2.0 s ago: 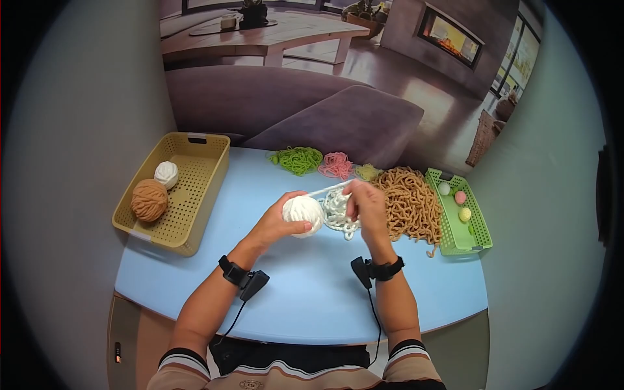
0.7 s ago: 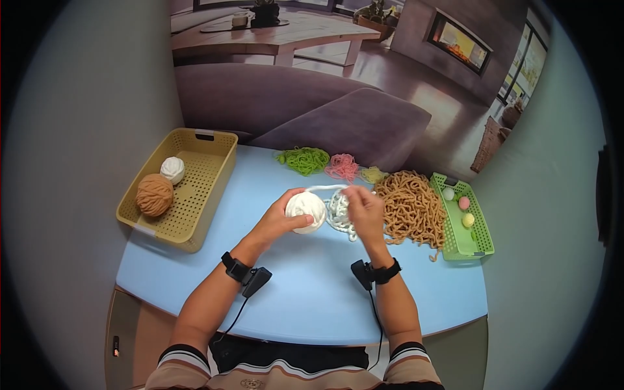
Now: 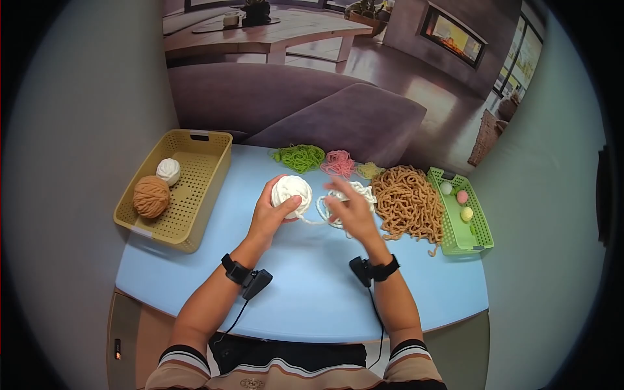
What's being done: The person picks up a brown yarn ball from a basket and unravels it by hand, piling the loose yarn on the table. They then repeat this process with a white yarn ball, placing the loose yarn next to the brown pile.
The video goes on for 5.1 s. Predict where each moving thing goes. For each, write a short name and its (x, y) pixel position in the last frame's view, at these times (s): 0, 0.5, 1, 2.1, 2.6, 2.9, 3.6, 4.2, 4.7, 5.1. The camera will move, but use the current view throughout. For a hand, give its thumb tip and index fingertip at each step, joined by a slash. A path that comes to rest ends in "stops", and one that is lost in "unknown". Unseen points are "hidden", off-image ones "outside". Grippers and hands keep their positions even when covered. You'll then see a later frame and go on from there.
large white yarn ball: (292, 196) (299, 204) (304, 208) (286, 198) (325, 181) (317, 191) (303, 168) (302, 184) (306, 181) (293, 169)
left hand: (299, 196)/(287, 177) (309, 208)/(297, 188) (309, 211)/(302, 187) (295, 198)/(282, 177) (333, 192)/(324, 160) (320, 198)/(319, 171) (304, 162)/(301, 146) (308, 182)/(307, 167) (304, 170)/(312, 164) (293, 158)/(292, 150)
right hand: (325, 200)/(332, 181) (318, 206)/(321, 200) (409, 172)/(401, 172) (297, 230)/(301, 224) (349, 175)/(344, 179) (404, 163)/(397, 163) (311, 193)/(315, 175) (404, 162)/(393, 163) (325, 189)/(330, 165) (322, 197)/(318, 196)

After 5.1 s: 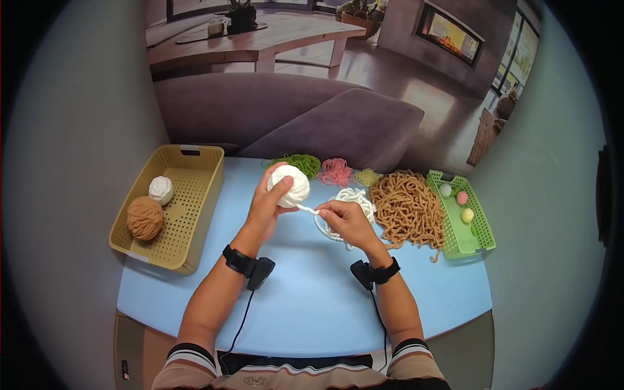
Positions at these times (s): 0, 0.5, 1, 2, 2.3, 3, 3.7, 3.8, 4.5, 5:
large white yarn ball: (289, 186) (308, 217) (296, 189) (326, 221) (313, 206) (300, 189) (302, 193) (302, 196) (299, 190) (300, 200)
left hand: (287, 175)/(287, 165) (317, 225)/(318, 201) (297, 182)/(297, 169) (336, 238)/(334, 204) (320, 214)/(318, 182) (301, 189)/(299, 173) (312, 199)/(306, 172) (312, 205)/(307, 176) (306, 190)/(301, 171) (311, 207)/(306, 182)
right hand: (321, 213)/(316, 211) (421, 174)/(411, 173) (331, 200)/(337, 178) (355, 186)/(344, 190) (400, 171)/(390, 169) (355, 206)/(355, 198) (319, 209)/(317, 194) (339, 198)/(328, 200) (335, 199)/(338, 180) (376, 178)/(361, 187)

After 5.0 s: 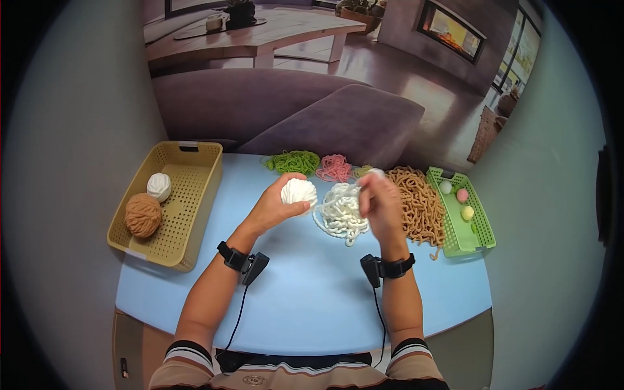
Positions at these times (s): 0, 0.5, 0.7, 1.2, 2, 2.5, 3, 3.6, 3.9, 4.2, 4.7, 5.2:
large white yarn ball: (298, 196) (294, 187) (298, 187) (313, 205) (302, 192) (303, 194) (297, 193) (304, 190) (297, 185) (313, 211) (293, 183) (303, 190)
left hand: (310, 204)/(305, 178) (305, 185)/(295, 168) (312, 190)/(301, 167) (320, 213)/(320, 185) (316, 193)/(306, 172) (319, 212)/(306, 180) (306, 201)/(302, 173) (317, 194)/(307, 171) (313, 190)/(300, 169) (319, 225)/(320, 190) (301, 183)/(291, 165) (316, 190)/(299, 171)
right hand: (376, 175)/(360, 184) (344, 191)/(358, 167) (303, 216)/(311, 193) (399, 169)/(388, 174) (307, 215)/(314, 184) (328, 204)/(330, 200) (420, 171)/(413, 168) (328, 198)/(337, 174) (313, 210)/(315, 199) (376, 168)/(366, 171) (371, 178)/(377, 165) (310, 208)/(318, 191)

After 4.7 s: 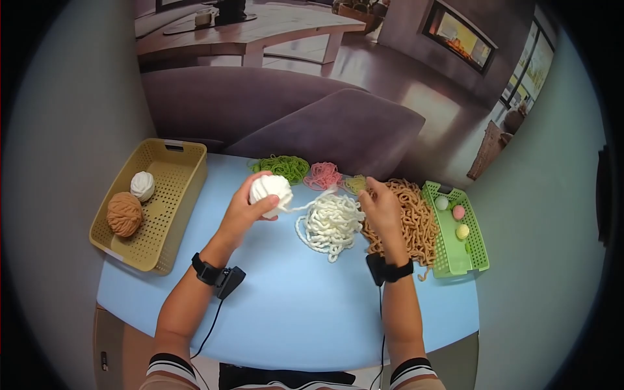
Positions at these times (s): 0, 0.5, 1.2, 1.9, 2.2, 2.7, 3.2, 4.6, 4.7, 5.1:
large white yarn ball: (271, 195) (281, 204) (259, 188) (292, 217) (293, 223) (276, 199) (285, 208) (277, 207) (289, 219) (278, 210)
left hand: (278, 197)/(272, 174) (292, 206)/(279, 182) (267, 191)/(259, 167) (294, 228)/(295, 198) (301, 231)/(301, 200) (282, 199)/(277, 178) (291, 216)/(287, 189) (283, 205)/(283, 188) (296, 225)/(296, 203) (284, 207)/(285, 189)
right hand: (360, 192)/(367, 177) (287, 223)/(299, 204) (377, 188)/(378, 182) (309, 211)/(300, 217) (353, 191)/(342, 195) (320, 207)/(335, 181) (302, 215)/(299, 216) (296, 216)/(288, 220) (310, 207)/(299, 214) (369, 190)/(372, 181)

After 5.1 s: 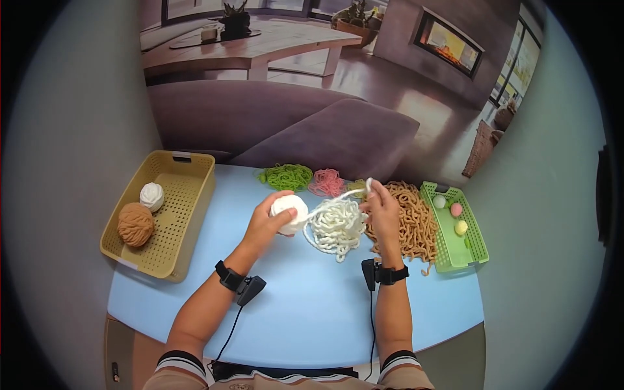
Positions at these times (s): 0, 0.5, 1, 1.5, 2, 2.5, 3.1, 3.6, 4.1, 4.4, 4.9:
large white yarn ball: (290, 214) (289, 213) (281, 207) (282, 207) (298, 225) (291, 204) (287, 208) (291, 218) (292, 224) (262, 202) (284, 197)
left hand: (295, 211)/(294, 195) (302, 216)/(293, 194) (289, 204)/(283, 189) (290, 202)/(284, 189) (308, 224)/(306, 205) (298, 211)/(290, 186) (289, 207)/(288, 188) (296, 220)/(297, 197) (290, 228)/(302, 195) (258, 196)/(261, 183) (288, 201)/(284, 177)
right hand: (371, 192)/(374, 183) (306, 225)/(306, 211) (355, 206)/(363, 194) (300, 228)/(299, 225) (392, 184)/(382, 181) (302, 227)/(305, 214) (339, 200)/(330, 209) (373, 189)/(361, 196) (412, 191)/(404, 191) (416, 187)/(406, 183) (311, 219)/(322, 191)

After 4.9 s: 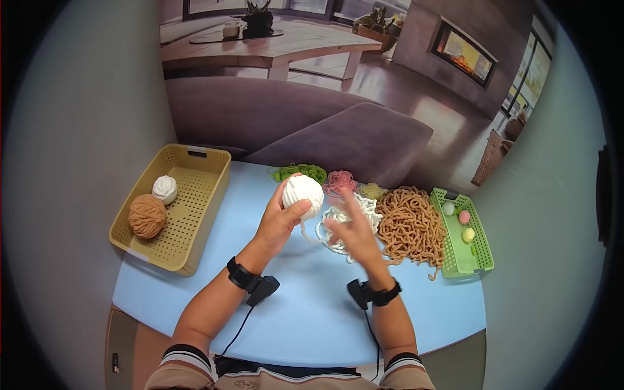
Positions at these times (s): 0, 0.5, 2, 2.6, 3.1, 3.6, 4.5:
large white yarn ball: (303, 196) (312, 220) (292, 201) (310, 217) (293, 209) (312, 225) (307, 209)
left hand: (307, 200)/(303, 176) (315, 219)/(320, 198) (293, 194)/(292, 183) (314, 221)/(318, 200) (300, 201)/(297, 191) (316, 227)/(324, 204) (305, 206)/(309, 190)
right hand: (329, 219)/(340, 192) (362, 199)/(352, 202) (390, 193)/(390, 187) (341, 214)/(331, 223) (384, 195)/(387, 182) (331, 219)/(325, 223) (314, 231)/(319, 201)

